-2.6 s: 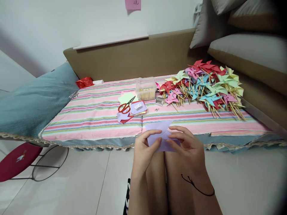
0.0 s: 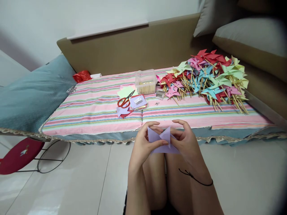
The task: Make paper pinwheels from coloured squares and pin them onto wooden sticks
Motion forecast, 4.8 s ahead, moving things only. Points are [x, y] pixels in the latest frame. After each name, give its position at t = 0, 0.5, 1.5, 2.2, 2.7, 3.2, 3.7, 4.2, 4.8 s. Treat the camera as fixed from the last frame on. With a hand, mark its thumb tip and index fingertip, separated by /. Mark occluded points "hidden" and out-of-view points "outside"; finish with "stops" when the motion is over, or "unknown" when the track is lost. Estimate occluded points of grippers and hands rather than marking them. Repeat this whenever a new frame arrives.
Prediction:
lilac pinwheel paper: [161, 140] [162, 139] [163, 138] [162, 135] stops
left hand: [168, 141]/[159, 124] [162, 135]/[156, 122] [165, 136]/[157, 121] [164, 132]/[153, 122] stops

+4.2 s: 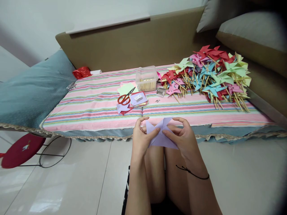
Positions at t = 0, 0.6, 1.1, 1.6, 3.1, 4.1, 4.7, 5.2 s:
lilac pinwheel paper: [161, 131] [162, 132] [162, 132] [162, 132] [164, 125] [162, 133] [160, 131] [160, 131]
right hand: [163, 130]/[173, 120] [164, 130]/[175, 121] [164, 130]/[174, 121] [164, 130]/[174, 120] [165, 124]/[180, 115] [163, 129]/[174, 116] [163, 129]/[172, 116] [164, 127]/[169, 118]

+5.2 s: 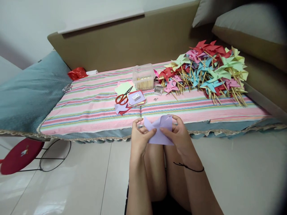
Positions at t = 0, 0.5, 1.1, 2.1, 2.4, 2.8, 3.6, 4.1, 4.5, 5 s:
lilac pinwheel paper: [159, 130] [152, 122] [154, 121] [153, 122] [159, 128] [161, 129] [161, 132] [154, 125] stops
left hand: [158, 128]/[142, 120] [150, 122]/[137, 120] [153, 121]/[140, 121] [151, 121]/[137, 123] [158, 128]/[144, 124] [159, 129]/[146, 123] [158, 137]/[150, 124] [153, 128]/[139, 125] stops
right hand: [162, 126]/[167, 116] [158, 126]/[153, 122] [156, 125]/[157, 122] unknown

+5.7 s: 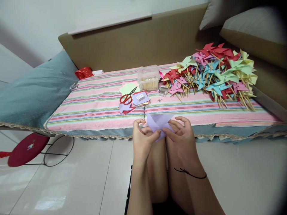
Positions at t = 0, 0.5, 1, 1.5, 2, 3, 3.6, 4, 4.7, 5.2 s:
lilac pinwheel paper: [161, 125] [162, 127] [164, 125] [162, 125] [162, 131] [165, 122] [163, 132] [164, 133] [161, 129] [161, 129]
left hand: [161, 130]/[145, 124] [163, 131]/[146, 124] [164, 131]/[149, 120] [163, 127]/[146, 124] [164, 134]/[148, 126] [165, 123]/[159, 123] [163, 131]/[150, 123] [164, 133]/[150, 119] [162, 130]/[146, 123] [163, 131]/[147, 123]
right hand: [164, 129]/[175, 120] [165, 129]/[174, 119] [166, 128]/[178, 118] [166, 128]/[176, 118] [165, 134]/[173, 117] [167, 125]/[180, 118] [169, 131]/[178, 114] [167, 133]/[177, 116] [171, 128]/[170, 126] [166, 129]/[167, 129]

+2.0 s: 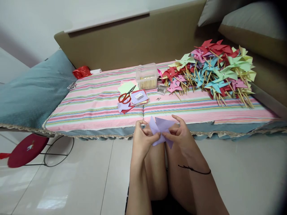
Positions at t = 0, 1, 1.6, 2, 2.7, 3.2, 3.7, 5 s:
lilac pinwheel paper: [161, 130] [163, 120] [162, 131] [163, 131] [160, 127] [159, 128] [161, 129] [158, 125]
left hand: [162, 132]/[147, 125] [164, 121]/[157, 122] [162, 130]/[148, 122] [163, 131]/[149, 118] [160, 128]/[145, 122] [161, 129]/[145, 122] [163, 131]/[148, 121] [159, 125]/[145, 119]
right hand: [163, 133]/[171, 116] [165, 123]/[179, 116] [167, 129]/[176, 112] [166, 131]/[176, 114] [169, 126]/[168, 124] [165, 128]/[165, 127] [165, 129]/[175, 118] [160, 124]/[169, 115]

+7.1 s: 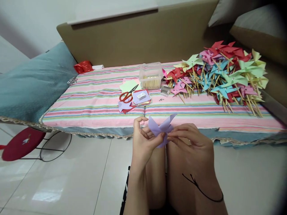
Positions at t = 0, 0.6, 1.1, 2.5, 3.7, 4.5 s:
lilac pinwheel paper: [162, 130] [163, 130] [163, 131] [167, 136] [167, 135] [160, 128]
left hand: [166, 134]/[148, 122] [168, 135]/[148, 122] [168, 136]/[148, 122] [166, 139]/[148, 120] [168, 138]/[149, 119] [162, 128]/[150, 118]
right hand: [169, 135]/[168, 136] [169, 135]/[169, 136] [168, 137]/[169, 137] [170, 140]/[190, 115] [171, 137]/[189, 111] [165, 128]/[172, 112]

